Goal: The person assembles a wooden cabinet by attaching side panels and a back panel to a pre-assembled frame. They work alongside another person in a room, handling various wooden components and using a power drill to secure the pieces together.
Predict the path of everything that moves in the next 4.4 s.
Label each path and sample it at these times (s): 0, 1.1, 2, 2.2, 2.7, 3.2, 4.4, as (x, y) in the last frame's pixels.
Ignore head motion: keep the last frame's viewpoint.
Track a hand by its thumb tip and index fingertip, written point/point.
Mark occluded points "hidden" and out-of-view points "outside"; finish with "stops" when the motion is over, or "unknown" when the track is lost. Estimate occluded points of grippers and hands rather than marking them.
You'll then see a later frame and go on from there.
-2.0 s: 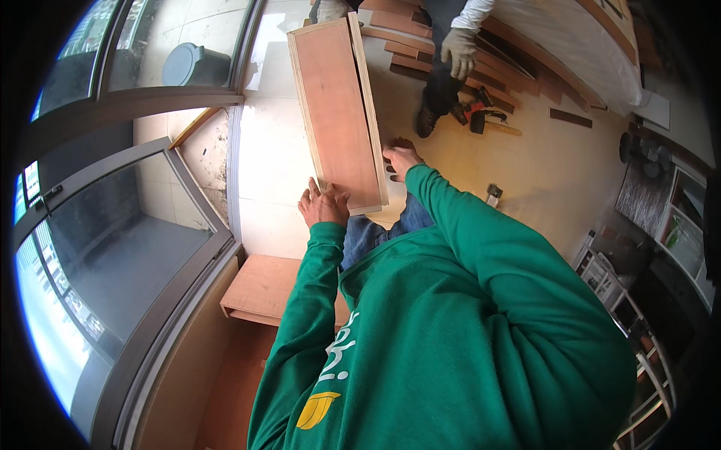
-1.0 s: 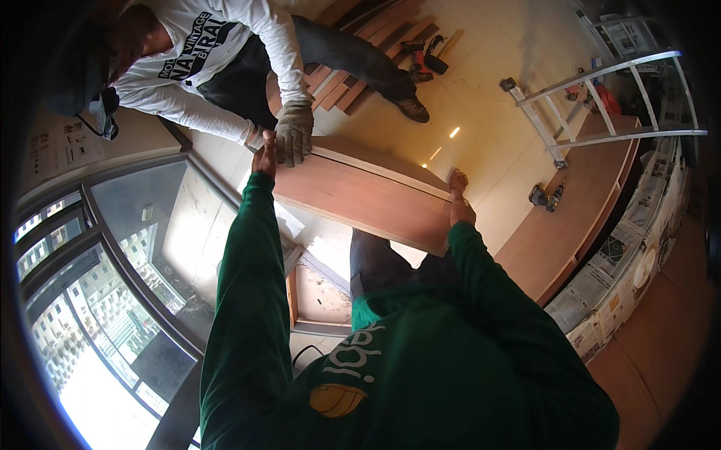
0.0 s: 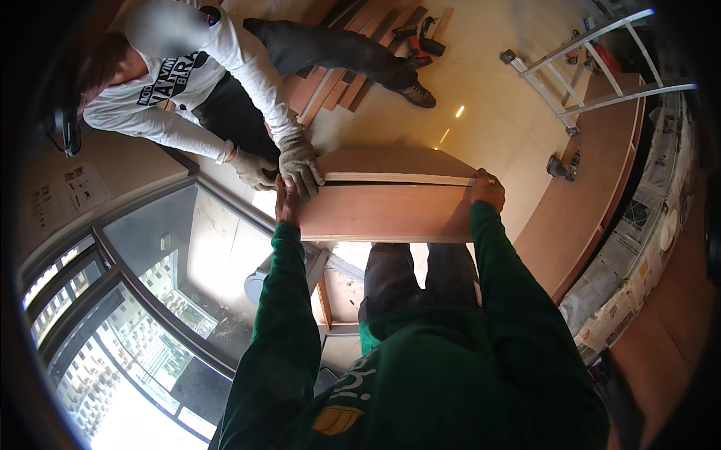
wooden cabinet frame with shelves: (385, 211) (393, 218) (406, 239) stops
wooden back panel: (394, 165) (392, 173) (386, 197) stops
left hand: (294, 176)/(288, 167) (299, 193)/(293, 193) (319, 234)/(314, 230) (315, 237)/(310, 232) (313, 239)/(310, 238) (315, 238)/(312, 239) (319, 238)/(315, 240)

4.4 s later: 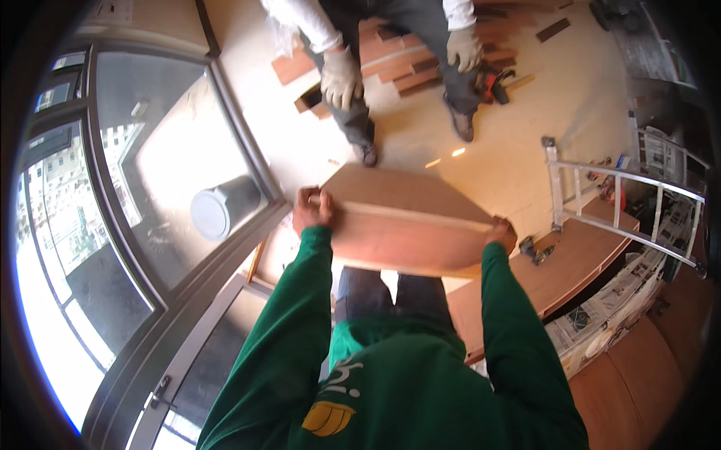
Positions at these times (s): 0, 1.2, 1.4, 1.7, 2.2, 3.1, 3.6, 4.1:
wooden cabinet frame with shelves: (408, 242) (406, 219) (403, 218) (410, 219) stops
right hand: (505, 218)/(496, 217) (490, 212)/(488, 216) (497, 211)/(490, 216) (492, 207)/(486, 214) (496, 207)/(487, 217) (489, 206)/(484, 217) (496, 208)/(487, 217) (499, 210)/(490, 220)

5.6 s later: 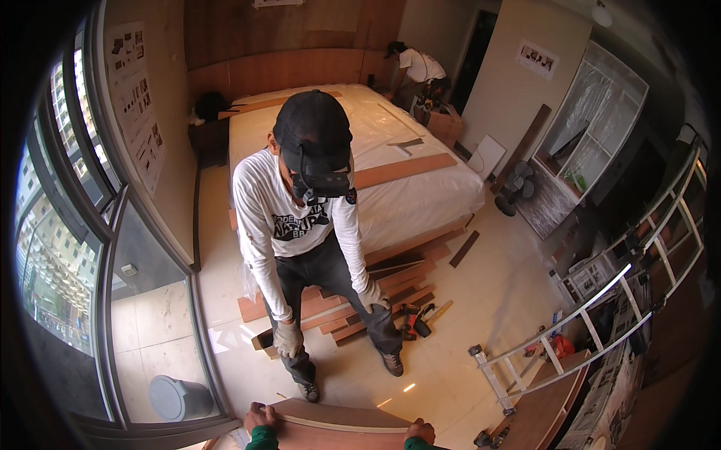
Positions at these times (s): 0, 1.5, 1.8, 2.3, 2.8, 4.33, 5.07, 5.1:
wooden back panel: (340, 416) (339, 416) (339, 415) (346, 414) (349, 410) (353, 387) stops
left hand: (270, 408)/(261, 409) (270, 409)/(262, 409) (269, 409)/(262, 409) (268, 409)/(261, 410) (269, 408)/(262, 408) (263, 404)/(259, 403) (257, 411)/(259, 414) (255, 407)/(257, 410)

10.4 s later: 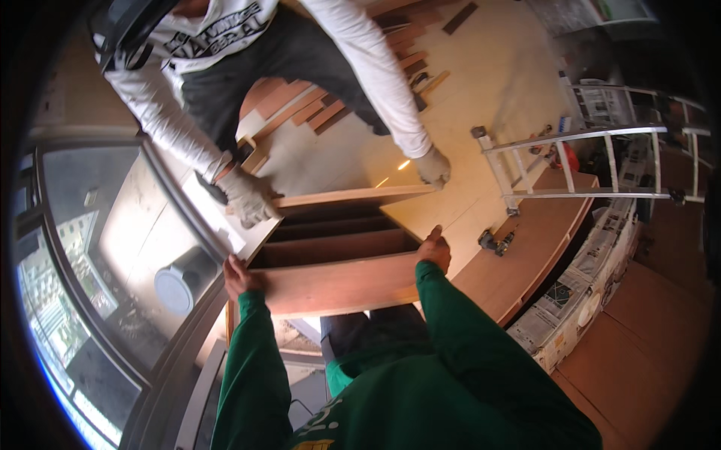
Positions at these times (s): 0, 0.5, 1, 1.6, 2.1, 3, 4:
left hand: (230, 258)/(235, 257) (232, 242)/(233, 246) (341, 302)/(342, 272) (512, 373)/(506, 368) (436, 310)/(429, 301) (662, 398)/(644, 410) (627, 324)/(642, 296)
right hand: (441, 226)/(432, 241) (452, 230)/(438, 227) (423, 383)/(457, 361) (435, 369)/(431, 370) (421, 367)/(426, 358) (566, 309)/(571, 305) (573, 272)/(571, 265)

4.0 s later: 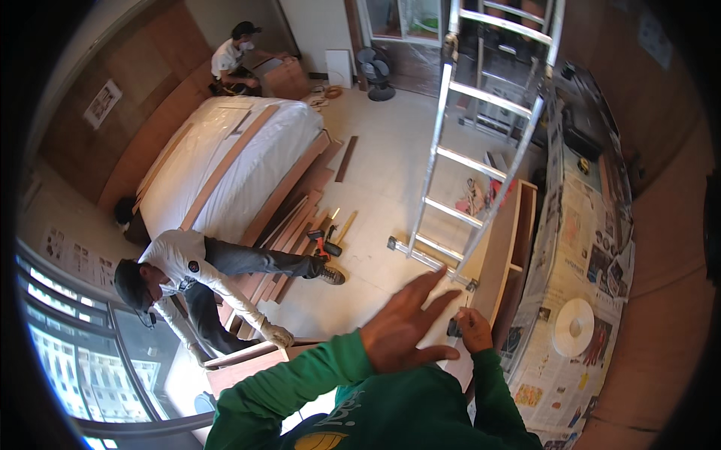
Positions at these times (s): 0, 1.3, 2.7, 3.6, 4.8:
left hand: (454, 351)/(458, 291) (329, 388)/(326, 393) (331, 320)/(331, 318) (344, 302)/(318, 275) (369, 360)/(369, 361)
right hand: (460, 319)/(462, 312) (436, 271)/(441, 275) (436, 239)/(442, 247) (303, 252)/(290, 276) (423, 294)/(433, 294)

